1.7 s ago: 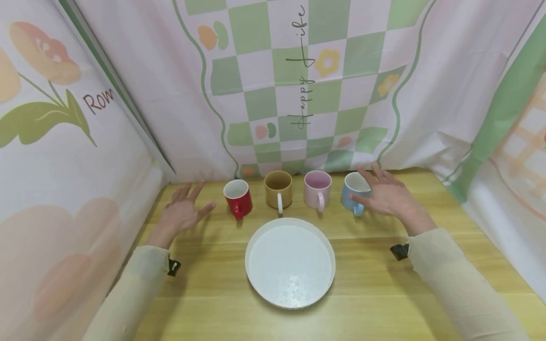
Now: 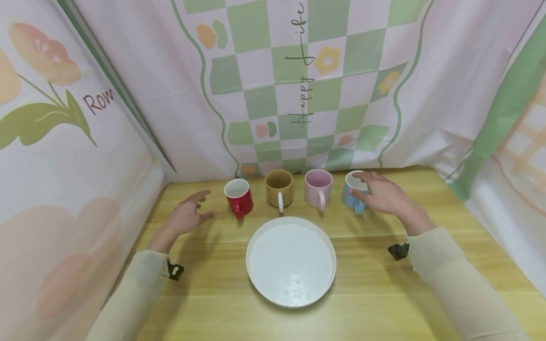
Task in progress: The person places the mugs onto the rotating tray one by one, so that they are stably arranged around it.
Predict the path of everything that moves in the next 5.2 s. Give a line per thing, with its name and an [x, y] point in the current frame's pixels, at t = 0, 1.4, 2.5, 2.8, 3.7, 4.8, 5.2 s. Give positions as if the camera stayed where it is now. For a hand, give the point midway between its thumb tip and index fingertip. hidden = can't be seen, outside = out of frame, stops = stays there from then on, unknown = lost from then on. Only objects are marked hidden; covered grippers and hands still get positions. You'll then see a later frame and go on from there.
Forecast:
left hand: [224, 200] [231, 208] [237, 218] [238, 220] [243, 225] [249, 230] [250, 233]
right hand: [362, 182] [356, 185] [353, 189] [353, 189] [351, 190] stops

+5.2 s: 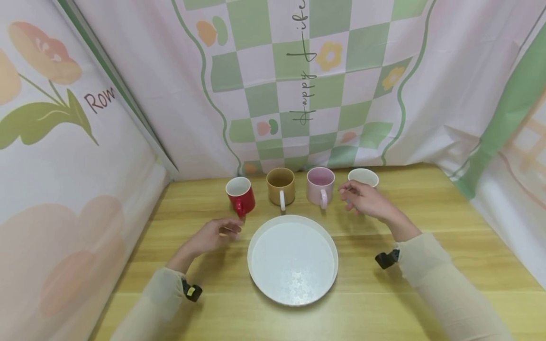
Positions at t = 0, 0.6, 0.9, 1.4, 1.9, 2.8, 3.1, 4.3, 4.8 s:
left hand: [251, 231] [255, 234] [257, 236] [259, 238] [262, 239] stops
right hand: [351, 191] [350, 191] [349, 191] [347, 192] [345, 194] [340, 196] stops

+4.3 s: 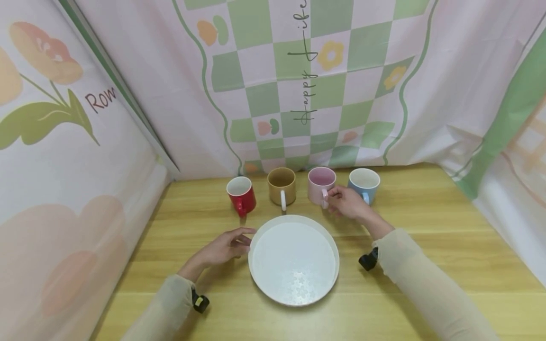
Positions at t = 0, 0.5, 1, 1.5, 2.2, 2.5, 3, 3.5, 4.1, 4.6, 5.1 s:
pink mug: [322, 186] [323, 186] [323, 186] [322, 186] [322, 186] [321, 186] [321, 187] [319, 188] [314, 190] [306, 194] [298, 199]
right hand: [338, 198] [340, 197] [338, 197] [337, 198] [340, 198] [340, 199] [341, 199] [341, 201] [337, 204] [332, 210] [327, 216]

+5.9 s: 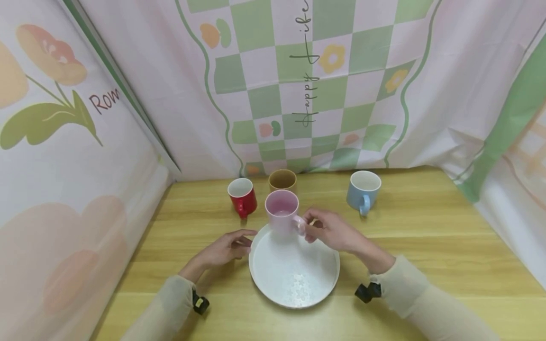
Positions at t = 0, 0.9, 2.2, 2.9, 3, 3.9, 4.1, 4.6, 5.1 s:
pink mug: [282, 212] [271, 229] [271, 236] [271, 236] [271, 236] [271, 235] [272, 235] [268, 240] [268, 240]
right hand: [313, 228] [304, 242] [301, 245] [303, 233] [303, 233] [303, 226] [305, 223] [315, 212] [321, 204]

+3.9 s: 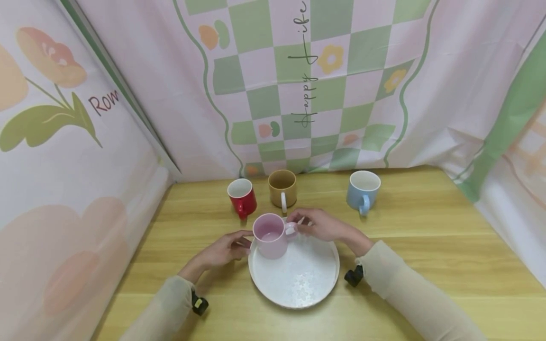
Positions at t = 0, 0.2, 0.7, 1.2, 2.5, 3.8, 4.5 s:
right hand: [303, 226] [305, 224] [314, 213] [320, 204] [339, 204] [364, 201] [373, 198]

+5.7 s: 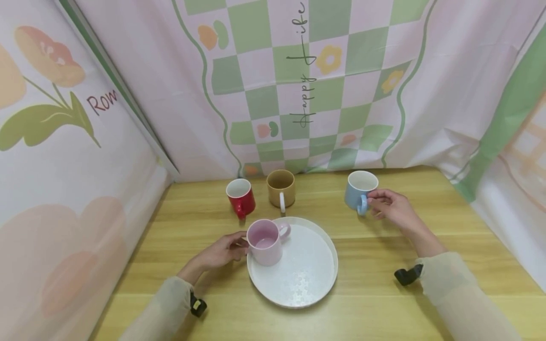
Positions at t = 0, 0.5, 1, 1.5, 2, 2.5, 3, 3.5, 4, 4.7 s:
light blue mug: [361, 190] [362, 191] [361, 191] [362, 191] [362, 190] [362, 190] [361, 190] [356, 190] [352, 191] [347, 192]
right hand: [379, 198] [377, 200] [374, 203] [375, 203] [375, 202] [374, 203] [374, 204] [372, 204] [371, 205] [367, 206]

